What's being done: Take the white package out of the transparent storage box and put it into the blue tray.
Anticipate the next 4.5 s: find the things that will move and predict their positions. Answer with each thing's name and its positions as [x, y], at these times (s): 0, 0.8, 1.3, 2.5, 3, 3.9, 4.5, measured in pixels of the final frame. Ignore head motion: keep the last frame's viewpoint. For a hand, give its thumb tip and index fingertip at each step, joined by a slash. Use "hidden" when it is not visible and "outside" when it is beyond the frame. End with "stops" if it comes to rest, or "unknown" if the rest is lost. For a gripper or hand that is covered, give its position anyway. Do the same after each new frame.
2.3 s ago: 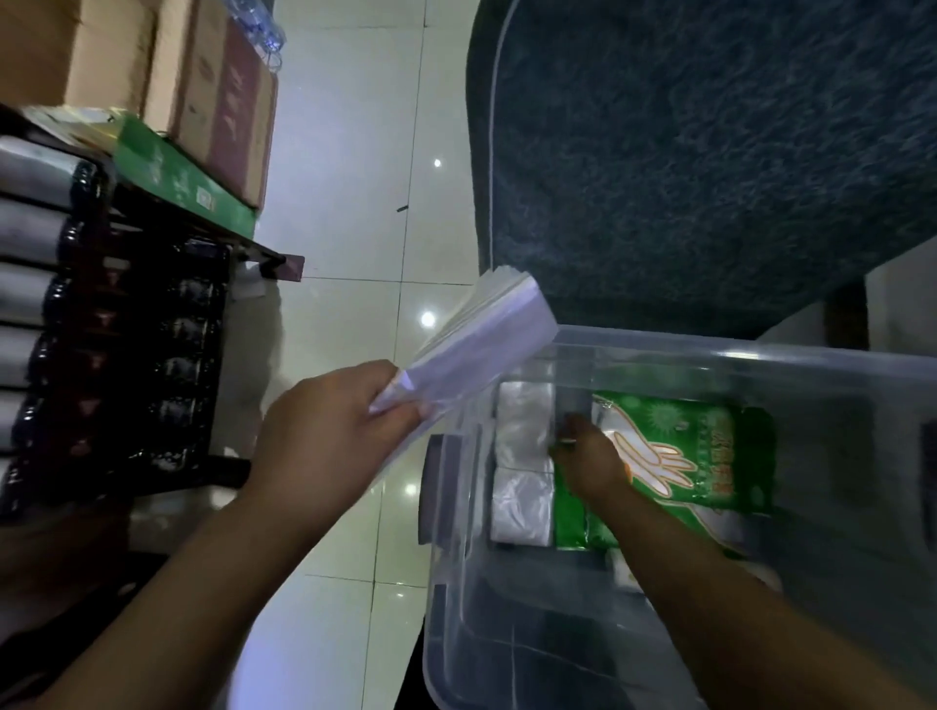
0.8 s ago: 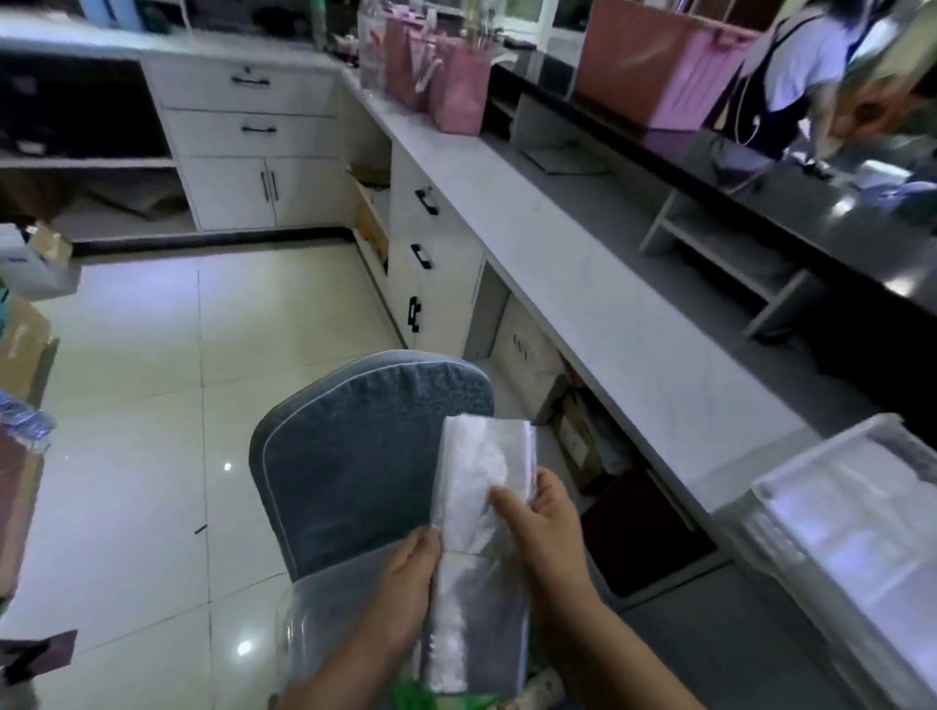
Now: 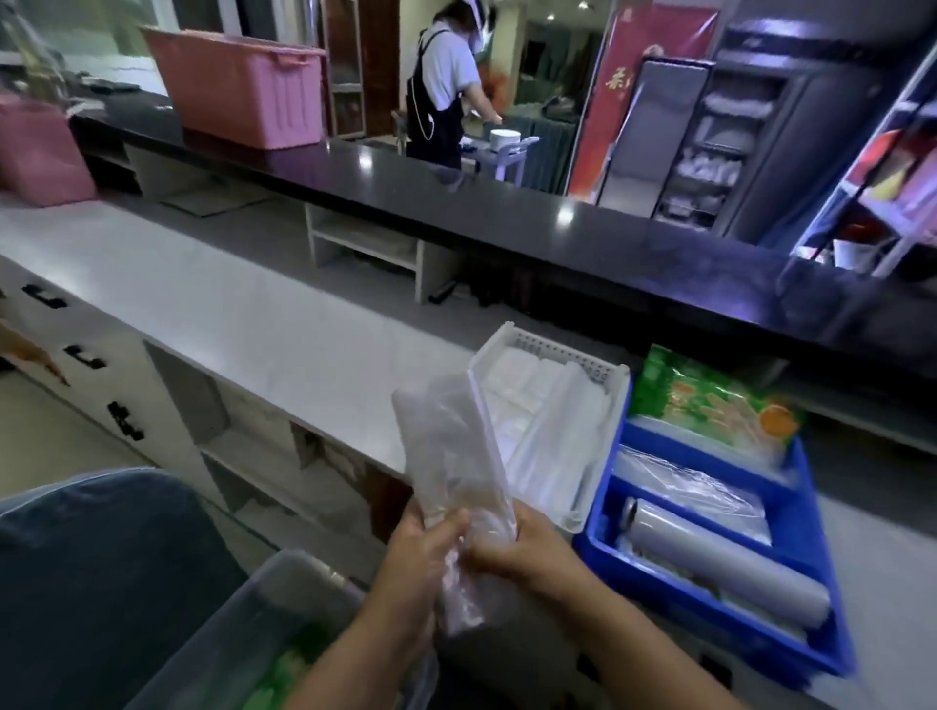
white banded package of plastic bags: [457, 490] [784, 467] [824, 468] [673, 493] [680, 486] [706, 487] [698, 483]
left hand: [479, 515]/[468, 494] [707, 458]/[708, 460] [702, 507]/[696, 473] [709, 507]/[700, 496] [708, 511]/[700, 501] [680, 450]/[681, 446] [684, 476]/[686, 462]
right hand: [458, 554]/[458, 515] [862, 501]/[863, 482] [877, 500]/[896, 485] [747, 500]/[739, 485] [742, 477]/[724, 467] [776, 504]/[760, 497] [745, 505]/[729, 486]

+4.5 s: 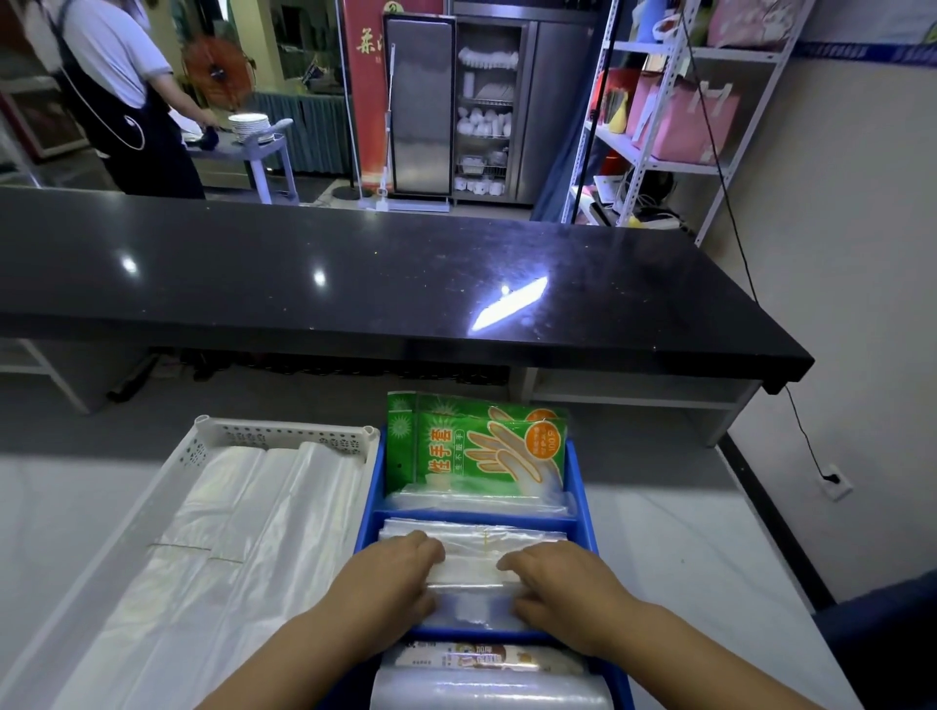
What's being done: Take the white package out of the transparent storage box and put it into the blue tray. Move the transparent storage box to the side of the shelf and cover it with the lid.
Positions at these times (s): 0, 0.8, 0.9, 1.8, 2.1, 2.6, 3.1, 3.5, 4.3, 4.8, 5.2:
left hand: [436, 586]/[440, 556] [366, 634]/[378, 603] [361, 634]/[368, 606] outside unknown
right hand: [510, 596]/[496, 564] [540, 589]/[531, 564] [530, 577]/[519, 553] outside outside outside outside outside unknown

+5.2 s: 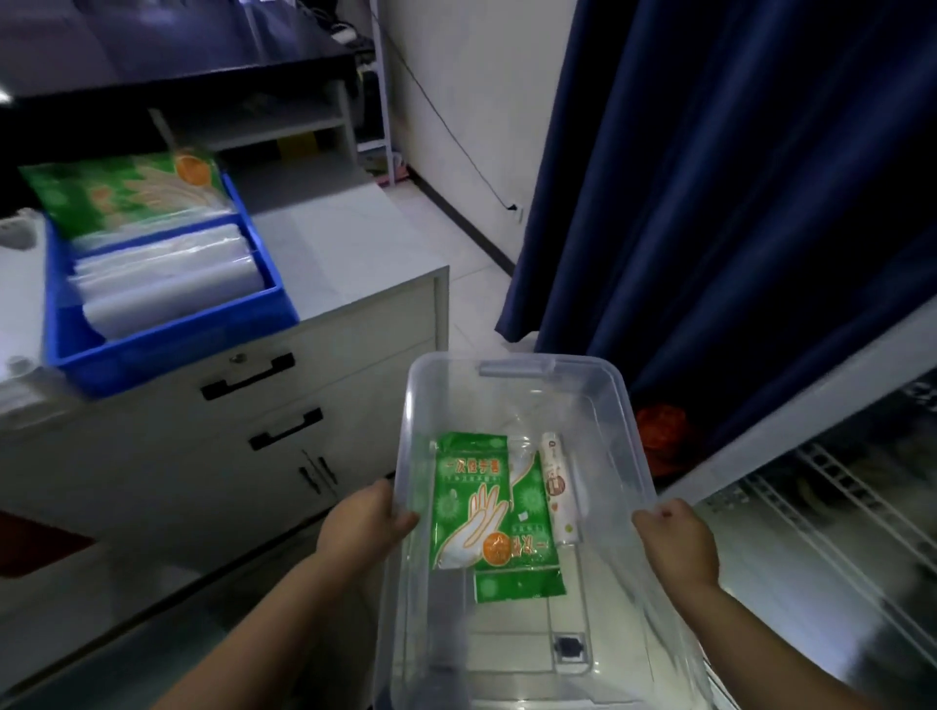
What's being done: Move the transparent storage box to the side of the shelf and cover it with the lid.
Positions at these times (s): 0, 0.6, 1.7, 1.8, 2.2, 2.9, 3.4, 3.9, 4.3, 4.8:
transparent storage box: [527, 549] [571, 340] [490, 182] [476, 175] [426, 138] [359, 99] [302, 84] [227, 73] [169, 59] [105, 39]
left hand: [416, 510]/[391, 511] [487, 257]/[474, 252] [444, 142]/[437, 139] [430, 136]/[423, 134] [377, 100]/[374, 99] [317, 75]/[317, 74] [266, 64]/[267, 65] [180, 57]/[178, 58] [118, 38]/[113, 40] [48, 18]/[38, 12]
right hand: [639, 518]/[646, 528] [662, 304]/[663, 308] [546, 131]/[553, 124] [529, 123]/[535, 117] [470, 84]/[473, 86] [385, 56]/[390, 54] [322, 42]/[325, 42] [242, 35]/[246, 35] [185, 23]/[189, 24] [126, 13]/[130, 14]

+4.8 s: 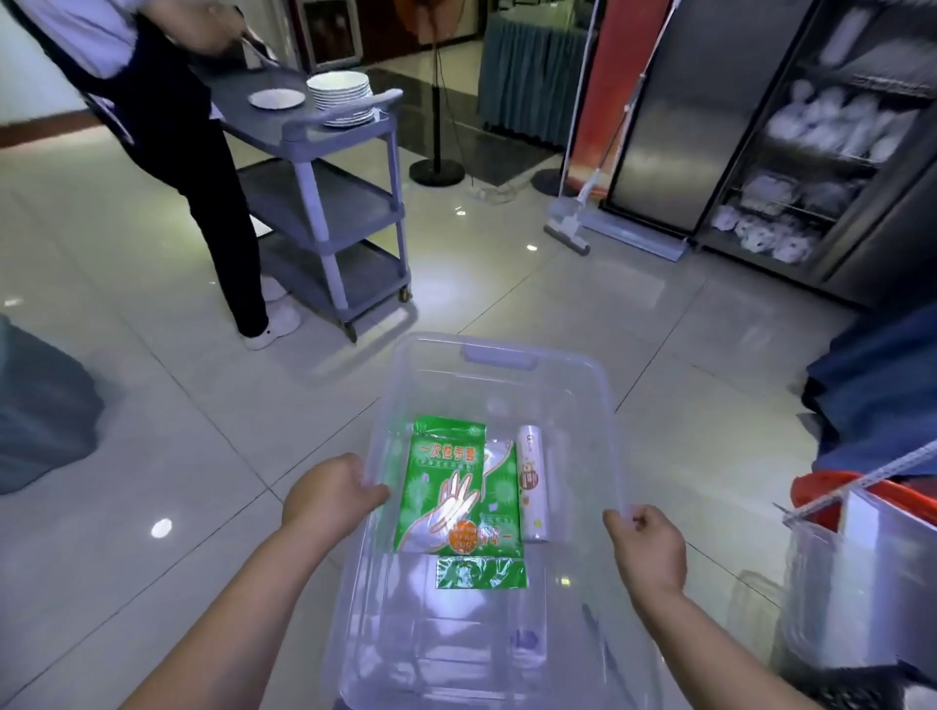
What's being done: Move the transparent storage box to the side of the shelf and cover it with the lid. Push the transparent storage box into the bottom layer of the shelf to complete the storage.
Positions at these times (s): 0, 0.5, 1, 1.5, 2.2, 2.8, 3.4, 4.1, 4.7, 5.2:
transparent storage box: [493, 534] [597, 401] [694, 388] [715, 425] [686, 462] stops
transparent box lid: [776, 637] [776, 637] [776, 637] [776, 637] [776, 637] [776, 637] [776, 637] [775, 583] [677, 485] [673, 486]
left hand: [383, 488]/[354, 493] [529, 328]/[514, 326] [646, 299]/[638, 298] [694, 349]/[686, 344] [663, 411]/[658, 407] [656, 424]/[651, 423] [719, 445]/[727, 445] [770, 460]/[763, 459] [679, 419]/[665, 416] [656, 430]/[644, 426]
right hand: [614, 518]/[619, 530] [692, 388]/[695, 394] [790, 385]/[797, 385] [803, 433]/[803, 438] [746, 483]/[747, 483] [754, 487]/[756, 486] [806, 556]/[798, 569] [792, 545]/[778, 531] [712, 487]/[692, 487] [678, 495]/[668, 512]

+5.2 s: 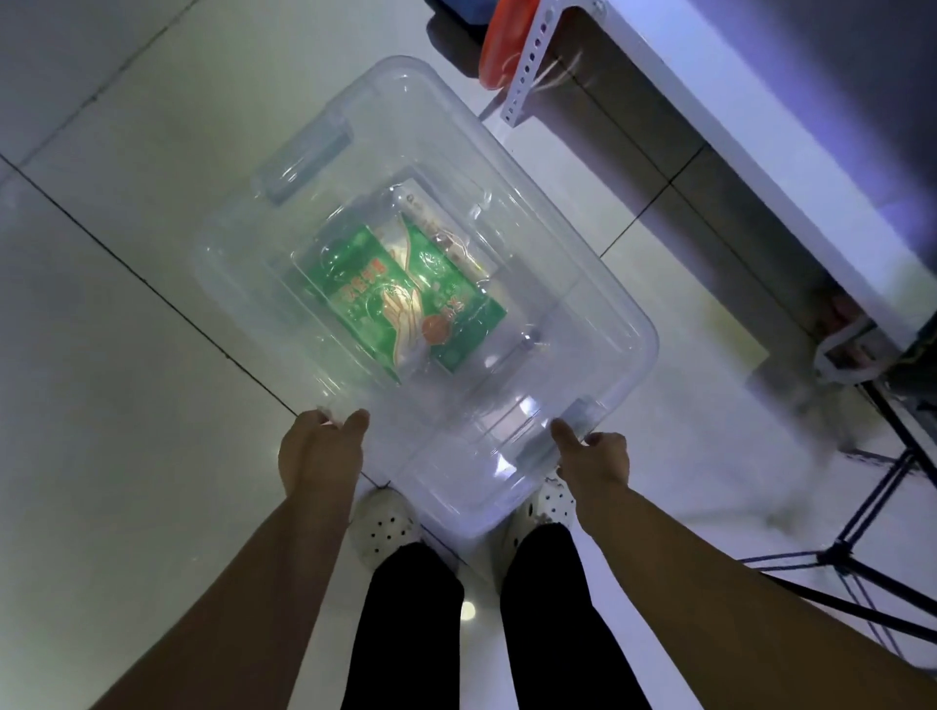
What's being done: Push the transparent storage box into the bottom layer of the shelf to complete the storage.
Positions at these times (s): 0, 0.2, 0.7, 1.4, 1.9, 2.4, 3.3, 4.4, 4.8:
transparent storage box: [425, 307] [425, 307] [451, 259] [449, 253] [460, 257] [493, 278] [482, 275] [677, 301] [898, 192]
transparent box lid: [427, 293] [423, 289] [447, 240] [437, 240] [448, 251] [500, 270] [483, 282] [634, 307] [810, 211]
left hand: [362, 408]/[337, 420] [363, 418]/[354, 434] [439, 373]/[386, 299] [487, 380]/[484, 293] [493, 367]/[500, 297] [339, 215]/[287, 159] [322, 213]/[283, 186] [509, 44]/outside outside
right hand: [551, 419]/[575, 443] [550, 421]/[548, 434] [627, 322]/[627, 323] [604, 323]/[612, 343] [630, 317]/[650, 341] [532, 302]/[534, 254] [635, 298]/[659, 251] outside outside

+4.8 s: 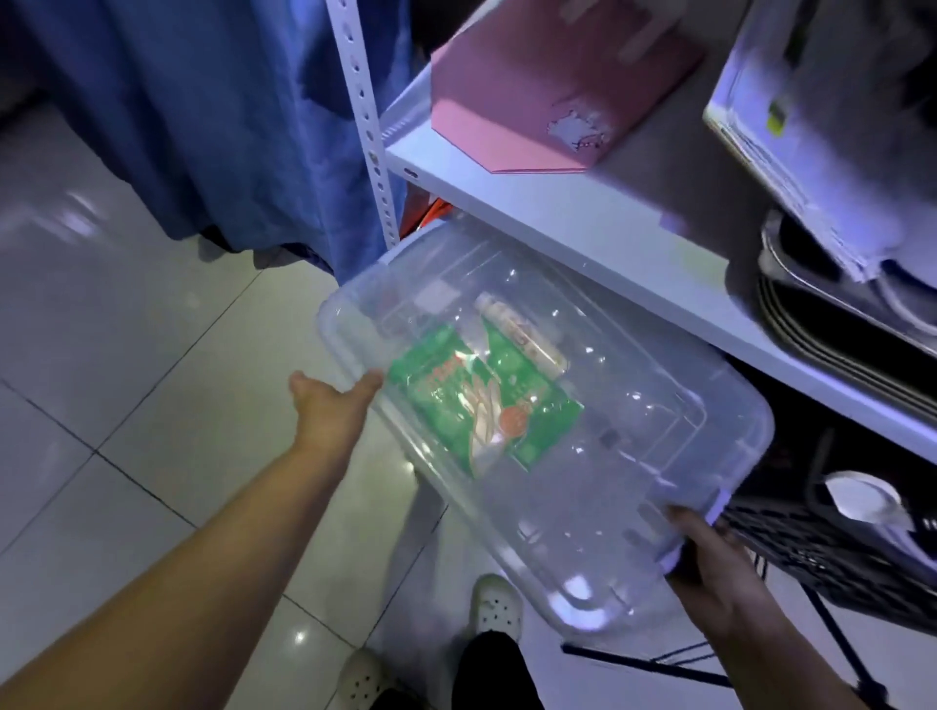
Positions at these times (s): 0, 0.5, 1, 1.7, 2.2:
transparent storage box: [542, 417] [570, 358] [517, 316] [509, 275] [512, 273]
transparent box lid: [545, 410] [577, 347] [518, 302] [512, 261] [516, 261]
left hand: [381, 370]/[308, 373] [471, 467]/[457, 483] [396, 354]/[392, 362] [432, 275]/[411, 263] [435, 268]/[423, 260]
right hand: [656, 511]/[655, 481] [579, 461]/[584, 477] [548, 410]/[546, 409] [539, 325]/[528, 331] [535, 333]/[522, 339]

